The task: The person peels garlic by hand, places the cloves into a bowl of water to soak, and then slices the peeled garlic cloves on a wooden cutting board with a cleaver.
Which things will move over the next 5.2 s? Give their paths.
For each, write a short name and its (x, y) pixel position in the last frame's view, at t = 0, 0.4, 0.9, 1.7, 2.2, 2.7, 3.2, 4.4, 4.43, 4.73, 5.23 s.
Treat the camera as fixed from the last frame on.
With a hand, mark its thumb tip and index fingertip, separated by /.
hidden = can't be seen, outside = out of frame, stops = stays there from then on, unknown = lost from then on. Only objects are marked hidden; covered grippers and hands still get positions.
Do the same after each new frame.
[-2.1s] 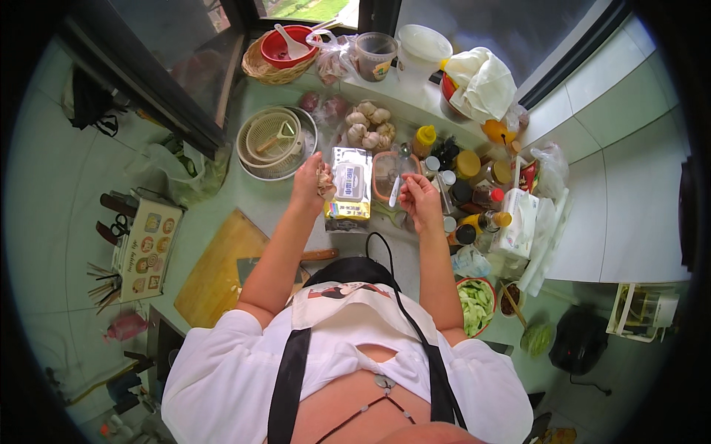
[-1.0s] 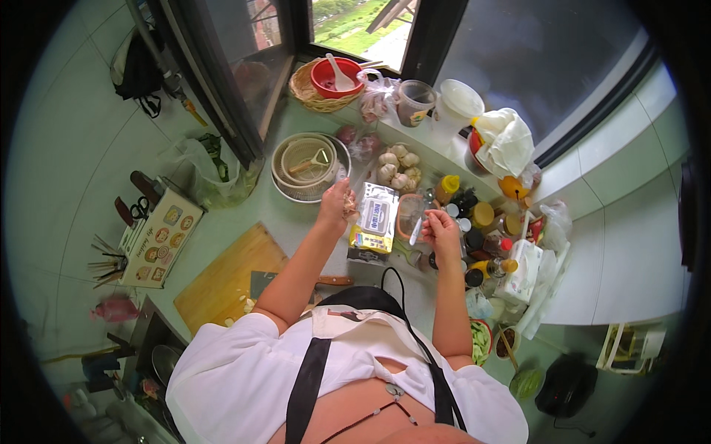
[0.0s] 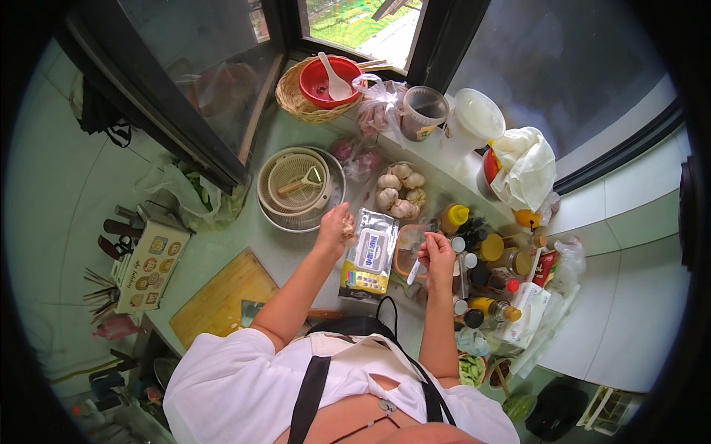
handful of garlic skins: (349, 229) (352, 236) (345, 231) (397, 209) (386, 225) (384, 234) (377, 235) (350, 223) stops
white cloth: (524, 166) (524, 166) (524, 166) (520, 158) (565, 169) (463, 252) (495, 221) (516, 176) stops
left hand: (346, 202)/(345, 214) (350, 206)/(348, 218) (344, 201)/(340, 215) (398, 185)/(395, 197) (390, 194)/(383, 210) (387, 204)/(380, 218) (380, 204)/(374, 219) (347, 196)/(344, 211) stops
right hand: (431, 237)/(427, 236) (431, 244)/(427, 241) (459, 219)/(453, 216) (511, 180)/(532, 166) (564, 189)/(574, 185) (483, 277)/(495, 261) (511, 248)/(521, 234) (398, 211)/(409, 197) (396, 212)/(408, 198) (400, 206)/(407, 198) (404, 201)/(409, 195)

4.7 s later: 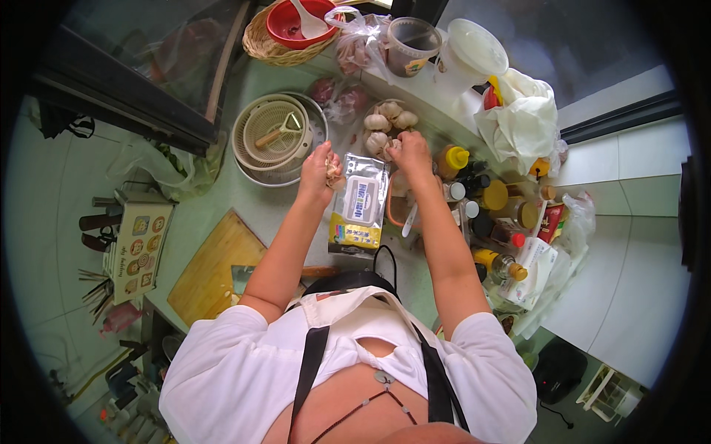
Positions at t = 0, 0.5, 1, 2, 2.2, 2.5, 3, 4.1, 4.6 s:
handful of garlic skins: (333, 170) (334, 173) (341, 168) (340, 164) (339, 165) (339, 165) (343, 169) (321, 197) (323, 198)
left hand: (328, 141)/(328, 157) (329, 144)/(327, 160) (333, 141)/(331, 156) (332, 142)/(330, 158) (332, 142)/(330, 157) (331, 143)/(330, 158) (336, 142)/(334, 156) (317, 158)/(316, 173) (320, 156)/(319, 173)
right hand: (391, 150)/(400, 140) (396, 143)/(402, 137) (420, 131)/(420, 132) (399, 121)/(400, 118) (394, 124)/(395, 118) (394, 128)/(395, 121) (402, 114)/(404, 114) (419, 145)/(418, 143) (407, 165)/(406, 164)

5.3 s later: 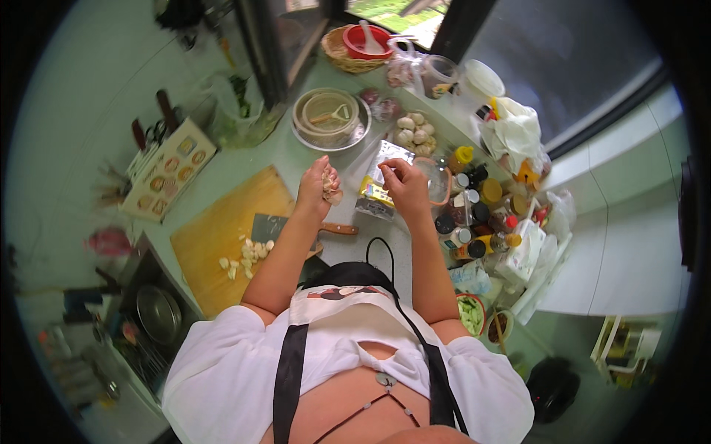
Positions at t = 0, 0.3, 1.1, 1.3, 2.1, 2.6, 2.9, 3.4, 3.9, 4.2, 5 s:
handful of garlic skins: (331, 186) (283, 262) (217, 417) (220, 425) (230, 404) (238, 386) (232, 375) (232, 375) (232, 375) (232, 375) hidden
left hand: (326, 156)/(324, 171) (268, 237)/(271, 248) (199, 407)/(207, 411) (206, 420)/(212, 422) (221, 404)/(223, 402) (227, 386)/(227, 380) (224, 386)/(224, 378) (213, 396)/(217, 394) (216, 398)/(217, 398) (201, 408)/(198, 406) (243, 297)/(242, 294)
right hand: (385, 169)/(384, 169) (318, 224)/(317, 223) (209, 389)/(206, 383) (205, 401)/(202, 397) (212, 388)/(211, 386) (220, 388)/(218, 387) (226, 389)/(224, 389) (216, 393)/(213, 391) (203, 410)/(201, 410) (196, 405)/(191, 402) (284, 281)/(284, 272)

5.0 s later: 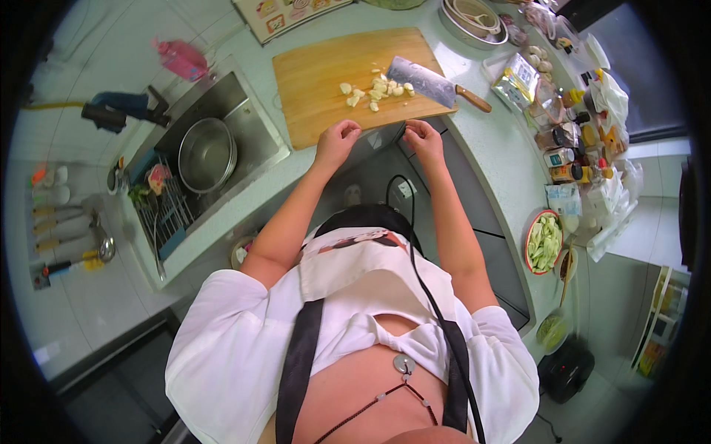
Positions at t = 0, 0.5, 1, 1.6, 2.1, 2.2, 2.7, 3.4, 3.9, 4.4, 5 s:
left hand: (357, 131)/(355, 130) (362, 116)/(360, 106) (381, 102)/(380, 91) (369, 100)/(367, 98) (355, 100)/(350, 96) (357, 96)/(352, 92) (350, 84)/(351, 82) (348, 84)/(353, 81) (356, 91)/(356, 80) stops
right hand: (408, 131)/(407, 123) (407, 101)/(410, 89) (411, 93)/(411, 88) (380, 80)/(384, 79) (374, 75)/(376, 76) (372, 77)/(374, 79) (364, 75)/(365, 80) (360, 77)/(362, 83) (362, 81)/(364, 86) (367, 80)/(368, 83) (366, 86)/(367, 85)

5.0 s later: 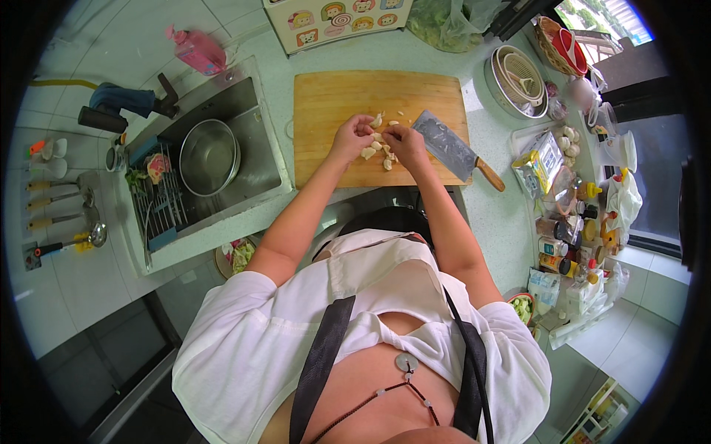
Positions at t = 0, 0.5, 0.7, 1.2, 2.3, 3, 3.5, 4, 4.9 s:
left hand: (373, 138)/(374, 121) (372, 137)/(375, 120) (369, 137)/(372, 122) (362, 137)/(366, 126) (341, 134)/(346, 129) (363, 125)/(363, 122) (358, 119)/(359, 120) (362, 121)/(368, 121) (353, 127)/(344, 132)
right hand: (385, 135)/(387, 133) (386, 131)/(384, 137) (389, 131)/(387, 137) (381, 133)/(384, 132) (381, 122)/(387, 119) (371, 127)/(374, 120) (374, 130)/(381, 124) (380, 127)/(380, 120) (374, 126)/(371, 124)

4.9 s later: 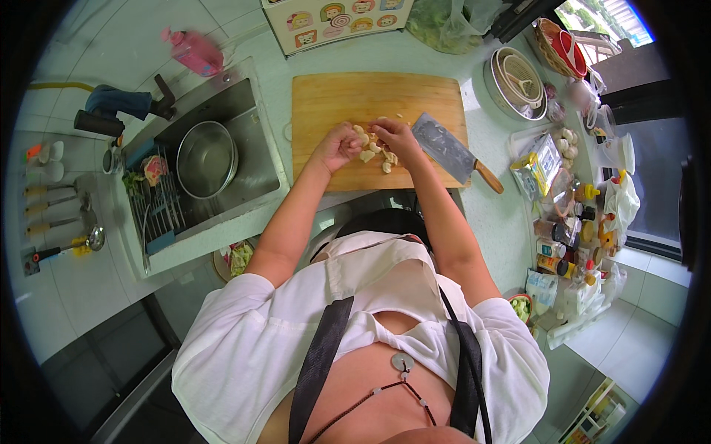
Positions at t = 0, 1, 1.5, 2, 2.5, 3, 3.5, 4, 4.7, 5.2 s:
garlic clove with loose skin: (367, 133) (372, 129) (371, 133) (371, 131) (374, 130) (388, 130) hidden hidden hidden hidden
left hand: (353, 130)/(343, 135) (366, 130)/(365, 126) (364, 134)/(366, 135) (366, 132)/(366, 133) (369, 132)/(367, 129) (353, 130)/(355, 131) (336, 126)/(333, 131) (338, 135)/(343, 133) (356, 136)/(355, 137) (341, 132)/(341, 136)
right hand: (374, 128)/(370, 127) (375, 131)/(376, 131) (375, 133)/(374, 131) (372, 136)/(375, 127) (377, 132)/(377, 136) (388, 130)/(386, 129) (379, 132)/(382, 127) (385, 126)/(389, 122) (371, 151)/(365, 145) (383, 144)/(381, 137)

